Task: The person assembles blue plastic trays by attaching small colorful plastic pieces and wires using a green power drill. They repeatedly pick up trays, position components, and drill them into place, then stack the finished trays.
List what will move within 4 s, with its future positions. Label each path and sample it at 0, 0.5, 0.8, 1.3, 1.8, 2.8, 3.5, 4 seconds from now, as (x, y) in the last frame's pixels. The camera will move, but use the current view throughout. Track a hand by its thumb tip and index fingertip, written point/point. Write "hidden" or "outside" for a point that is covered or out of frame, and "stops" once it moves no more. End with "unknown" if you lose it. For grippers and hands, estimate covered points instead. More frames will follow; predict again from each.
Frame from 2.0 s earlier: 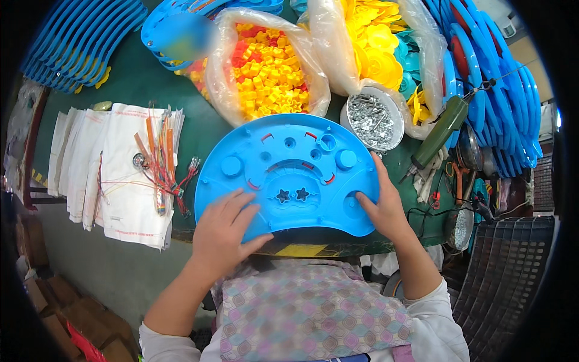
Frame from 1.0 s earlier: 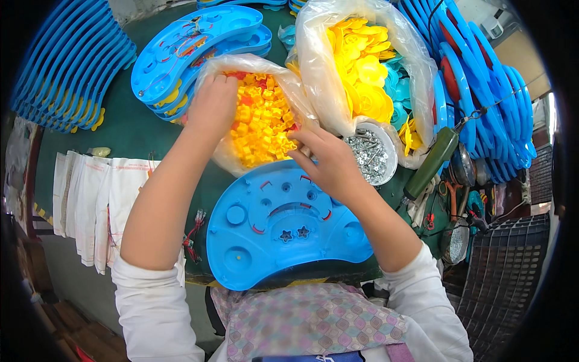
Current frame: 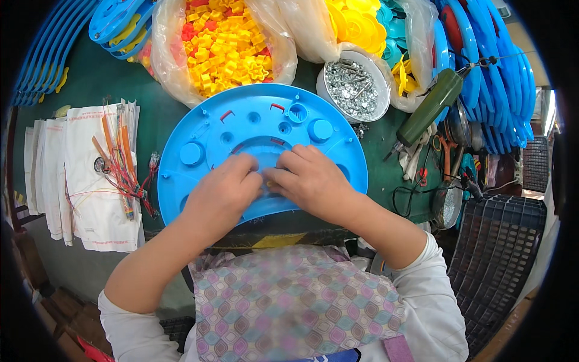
red star piece: (221, 104) (242, 150) (253, 174) (253, 179) stops
left hand: (254, 194)/(252, 184) (255, 192)/(250, 184) (248, 195)/(252, 183) (267, 223)/(275, 209) (270, 223)/(274, 206) (244, 201)/(253, 193) (244, 255)/(246, 248) (245, 255)/(254, 248)
right hand: (275, 191)/(273, 177) (274, 184)/(276, 173) (300, 221)/(297, 215) (305, 214)/(309, 209) (277, 173)/(276, 169) (291, 211)/(288, 203) (304, 249)/(300, 244) (310, 248)/(302, 243)

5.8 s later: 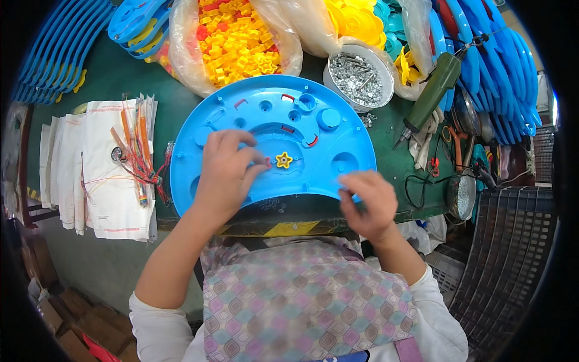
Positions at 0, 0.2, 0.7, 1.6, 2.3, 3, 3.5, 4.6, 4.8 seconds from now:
green power drill: (433, 91) (433, 91) (451, 103) (335, 209) (384, 216) (387, 190) (414, 187) (394, 166) (386, 159)
wire harness with orange circuit board: (120, 145) (120, 145) (120, 145) (120, 145) (120, 145) (122, 135) (105, 140) (274, 164) (276, 164)
left hand: (259, 167)/(256, 162) (256, 167)/(255, 162) (257, 166)/(252, 161) (237, 209)/(240, 202) (271, 215)/(264, 204) (125, 133)/(123, 140) (88, 123)/(90, 135) (265, 171)/(267, 161) (269, 170)/(267, 164)
right hand: (348, 182)/(350, 173) (427, 120)/(450, 112) (463, 111)/(440, 82) (336, 253)/(285, 160) (433, 273)/(357, 144) (438, 256)/(355, 117) (464, 241)/(381, 117) (417, 207)/(343, 98) (381, 194)/(320, 105)

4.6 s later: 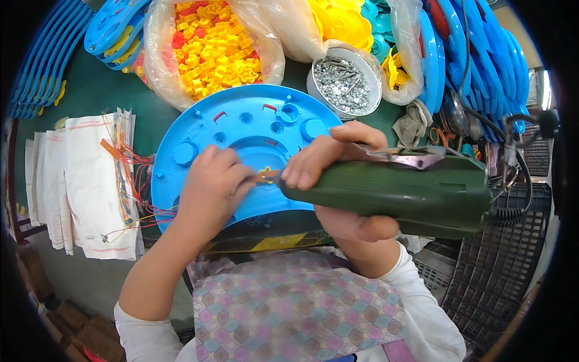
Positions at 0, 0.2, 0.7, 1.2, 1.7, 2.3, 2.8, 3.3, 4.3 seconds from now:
green power drill: (385, 190) (376, 182) (360, 170) (368, 230) (384, 223) (406, 204) (402, 199) (384, 178) (359, 189)
wire harness with orange circuit board: (258, 178) (260, 178) (253, 180) (267, 174) (269, 176) (273, 174) (273, 176) (276, 173) (247, 178)
left hand: (249, 185)/(250, 176) (253, 185)/(250, 178) (253, 185)/(250, 179) (256, 183)/(256, 172) (261, 193)/(268, 180) (268, 201)/(273, 188) (273, 187)/(274, 180) (274, 182)/(267, 178) (243, 191)/(241, 181)
right hand: (409, 241)/(329, 113) (371, 233)/(304, 121) (368, 238)/(270, 117) (372, 284)/(315, 186) (388, 274)/(316, 178) (449, 266)/(386, 140) (417, 272)/(351, 133) (379, 242)/(315, 131) (421, 265)/(295, 111)

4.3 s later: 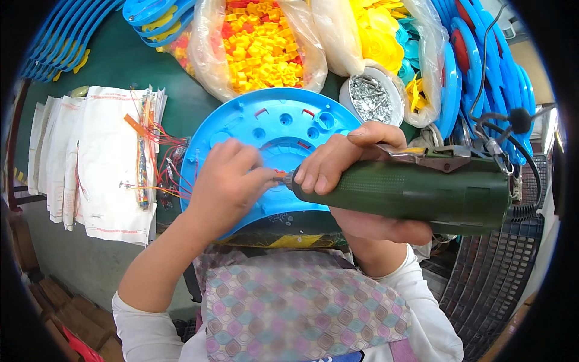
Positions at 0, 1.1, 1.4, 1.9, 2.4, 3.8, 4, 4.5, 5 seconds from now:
green power drill: (403, 190) (400, 163) (408, 158) (395, 151) (398, 151) (461, 175) (451, 169) (459, 175) (457, 188)
wire harness with orange circuit board: (279, 175) (274, 178) (279, 178) (282, 176) (284, 176) (302, 178) (305, 175) (298, 142) (293, 169)
left hand: (269, 187)/(271, 177) (221, 203)/(219, 185) (207, 191)/(210, 183) (238, 136)/(239, 121) (254, 160)/(253, 147) (311, 136)/(327, 121) (319, 133)/(328, 119) (341, 161)/(351, 150) (349, 174)/(357, 165)
right hand: (440, 256)/(359, 121) (448, 216)/(348, 104) (472, 185)/(375, 87) (421, 179)/(353, 101) (421, 179)/(355, 104) (480, 199)/(455, 134) (461, 180)/(439, 133) (475, 200)/(454, 137) (475, 223)/(460, 151)

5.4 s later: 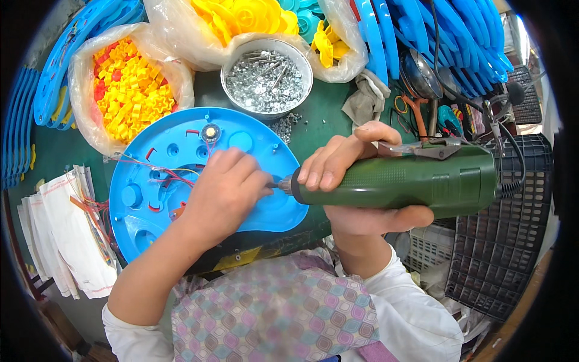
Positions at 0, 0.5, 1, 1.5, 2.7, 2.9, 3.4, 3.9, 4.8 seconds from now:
green power drill: (395, 181) (373, 199) (363, 193) (373, 192) (136, 264) (137, 254) (149, 259) (143, 235) (425, 128)
left hand: (266, 195)/(265, 183) (263, 219)/(250, 204) (263, 207)/(256, 200) (246, 203)/(243, 192) (180, 265)/(152, 253) (180, 263)/(156, 253) (181, 262)/(157, 251) (173, 260)/(156, 257) (293, 134)/(294, 118)
right hand: (436, 236)/(361, 115) (390, 254)/(324, 144) (367, 244)/(282, 148) (437, 253)/(327, 120) (151, 322)/(120, 209) (145, 309)/(124, 209) (177, 315)/(126, 233) (155, 300)/(118, 187) (456, 166)/(402, 68)

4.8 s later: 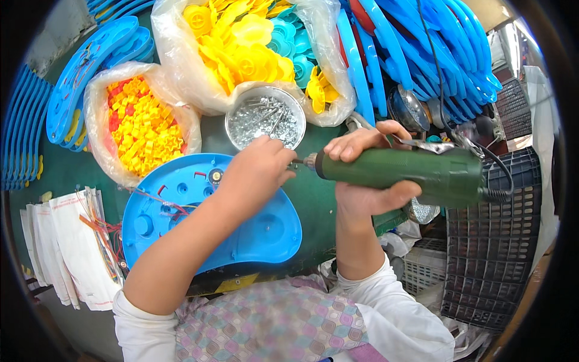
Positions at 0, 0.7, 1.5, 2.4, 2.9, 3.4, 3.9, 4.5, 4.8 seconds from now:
green power drill: (398, 172) (371, 130) (373, 131) (315, 152) (312, 146) (307, 126) (291, 119) (283, 116) (284, 140)
wire harness with orange circuit board: (181, 212) (181, 212) (181, 212) (181, 212) (206, 237) stops
left hand: (288, 175)/(289, 161) (270, 145)/(266, 140) (264, 149)/(268, 141) (217, 187)/(220, 177) (217, 183)/(217, 173) (220, 184)/(218, 177) (222, 185)/(220, 177) (220, 185)/(219, 170) (214, 189)/(211, 171)
right hand: (425, 203)/(380, 119) (387, 146)/(342, 91) (400, 156)/(344, 88) (367, 197)/(277, 101) (323, 170)/(268, 104) (315, 145)/(263, 97) (291, 140)/(250, 104) (308, 142)/(234, 91) (347, 182)/(239, 92)

